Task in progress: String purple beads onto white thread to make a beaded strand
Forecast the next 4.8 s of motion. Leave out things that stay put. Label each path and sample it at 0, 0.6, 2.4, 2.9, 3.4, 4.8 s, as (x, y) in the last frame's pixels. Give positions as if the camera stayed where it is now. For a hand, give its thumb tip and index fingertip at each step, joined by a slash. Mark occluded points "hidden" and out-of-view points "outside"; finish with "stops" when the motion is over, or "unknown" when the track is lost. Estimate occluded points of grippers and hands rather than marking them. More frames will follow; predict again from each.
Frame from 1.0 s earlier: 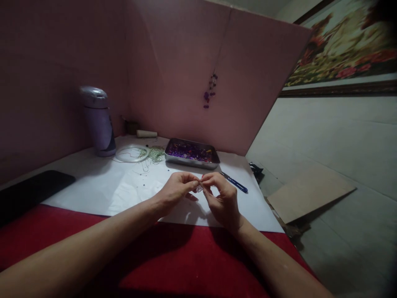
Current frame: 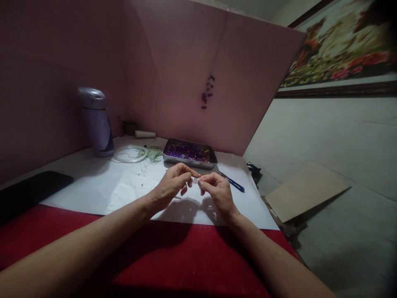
blue thread snips: (232, 181) (232, 181) (232, 181) (232, 181) (232, 181) (195, 177)
small clear bead: (195, 180) (190, 184) (185, 180) (186, 175) (184, 174) (182, 169)
left hand: (194, 175)/(195, 176) (188, 178)/(188, 180) (185, 182)/(189, 182) (187, 176)/(190, 175) (188, 174)/(189, 172) (182, 169)/(182, 165)

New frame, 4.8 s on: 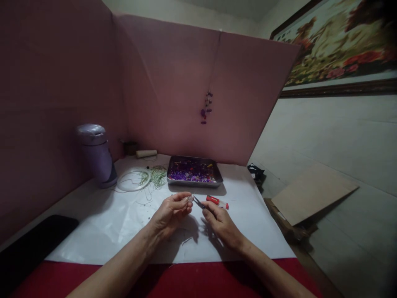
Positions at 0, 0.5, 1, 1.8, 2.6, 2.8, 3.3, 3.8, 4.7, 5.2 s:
blue thread snips: (204, 207) (204, 208) (204, 209) (205, 210) (206, 222) (205, 222) (206, 223) (205, 222) (213, 207) (202, 210)
small clear bead: (190, 199) (193, 205) (194, 206) (194, 207) (192, 202) (194, 204) (196, 206) (197, 207) (192, 204) (187, 201)
left hand: (190, 201)/(189, 195) (194, 204)/(194, 200) (195, 206)/(196, 203) (195, 207)/(196, 204) (191, 203)/(192, 198) (192, 204)/(192, 199) (194, 208)/(194, 201) (195, 209)/(195, 202) (191, 204)/(190, 197) (187, 200)/(186, 195)
right hand: (203, 210)/(196, 205) (203, 213)/(197, 210) (203, 214)/(198, 211) (203, 215)/(198, 213) (205, 215)/(198, 225) (204, 219)/(197, 227) (205, 221)/(198, 225) (204, 222)/(197, 225) (210, 209)/(208, 204) (209, 225)/(202, 238)

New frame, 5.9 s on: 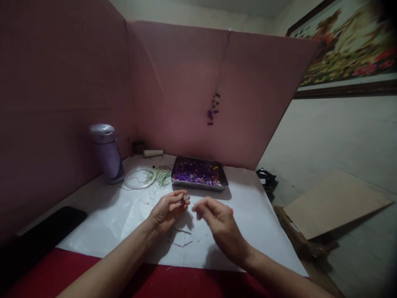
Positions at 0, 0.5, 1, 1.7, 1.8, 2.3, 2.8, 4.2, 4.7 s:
small clear bead: (186, 198) (178, 195) (181, 197) (182, 196) (182, 197) (189, 202) hidden (175, 200) (175, 200)
left hand: (185, 197)/(185, 193) (180, 194)/(178, 190) (182, 195)/(182, 191) (185, 197)/(182, 192) (185, 197)/(182, 193) (190, 201)/(188, 200) (159, 174)/(157, 172) (139, 172)/(140, 172) (152, 202)/(154, 202)
right hand: (199, 205)/(195, 215) (208, 205)/(204, 206) (206, 218)/(204, 209) (203, 211)/(202, 202) (203, 212)/(200, 203) (191, 208)/(190, 202) (198, 205)/(196, 202) (197, 202)/(194, 202) (195, 204)/(193, 206)

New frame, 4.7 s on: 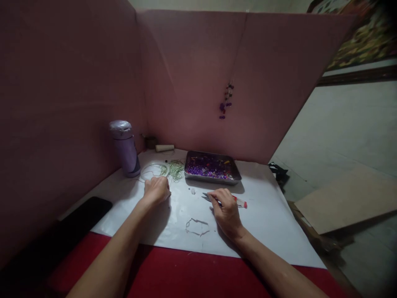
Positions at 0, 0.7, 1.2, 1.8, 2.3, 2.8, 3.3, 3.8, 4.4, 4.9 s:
length of white thread: hidden hidden hidden (203, 192) (201, 185) (204, 202) (212, 186) (204, 193) (197, 184) (197, 182)
left hand: (168, 193)/(170, 193) (162, 160)/(158, 158) (191, 184)/(190, 180) (194, 185)/(194, 179) (186, 179)/(187, 172) (203, 189)/(204, 183) (191, 179)/(192, 183) (199, 180)/(200, 180) (178, 170)/(176, 170) (176, 169)/(174, 168)
right hand: (211, 196)/(208, 198) (210, 197)/(207, 199) (204, 207)/(204, 189) (216, 198)/(211, 207) (223, 193)/(219, 203) (214, 200)/(210, 207) (237, 184)/(233, 190) (217, 189)/(212, 196) (215, 196)/(215, 205) (218, 195)/(218, 203)

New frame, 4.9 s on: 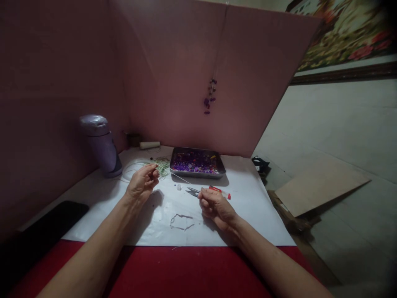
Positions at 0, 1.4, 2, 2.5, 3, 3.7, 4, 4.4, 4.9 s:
length of white thread: (181, 178) (181, 178) (195, 196) (196, 191) (193, 190) (202, 188) (203, 189) (205, 192) (204, 211)
left hand: (158, 166)/(156, 166) (152, 168)/(151, 167) (198, 196)/(197, 202) (190, 188)/(189, 194) (188, 183)/(187, 188) (197, 198)/(199, 203) (197, 202)/(199, 209) (194, 201)/(193, 206) (179, 205)/(179, 208)
right hand: (201, 189)/(201, 197) (202, 190)/(200, 197) (197, 193)/(197, 203) (202, 192)/(204, 197) (199, 191)/(200, 198) (205, 185)/(199, 185) (204, 185)/(199, 188) (215, 177)/(212, 183) (220, 174)/(218, 179)

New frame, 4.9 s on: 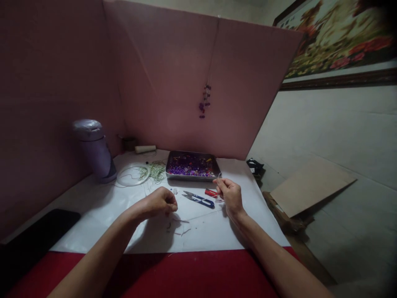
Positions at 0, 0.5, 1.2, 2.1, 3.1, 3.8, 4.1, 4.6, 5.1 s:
length of white thread: (201, 215) (201, 221) (200, 219) (204, 188) (190, 207) (186, 208) stops
left hand: (175, 210)/(176, 213) (175, 215)/(176, 219) (175, 216)/(172, 218) (173, 200)/(171, 202) (177, 195)/(176, 199) (183, 206)/(183, 210) (183, 206)/(183, 209) (181, 209)/(182, 211) (182, 205)/(181, 207)
right hand: (216, 178)/(214, 183) (218, 177)/(215, 183) (218, 177)/(216, 182) (226, 178)/(226, 180) (209, 186)/(206, 184) (189, 204)/(191, 208) stops

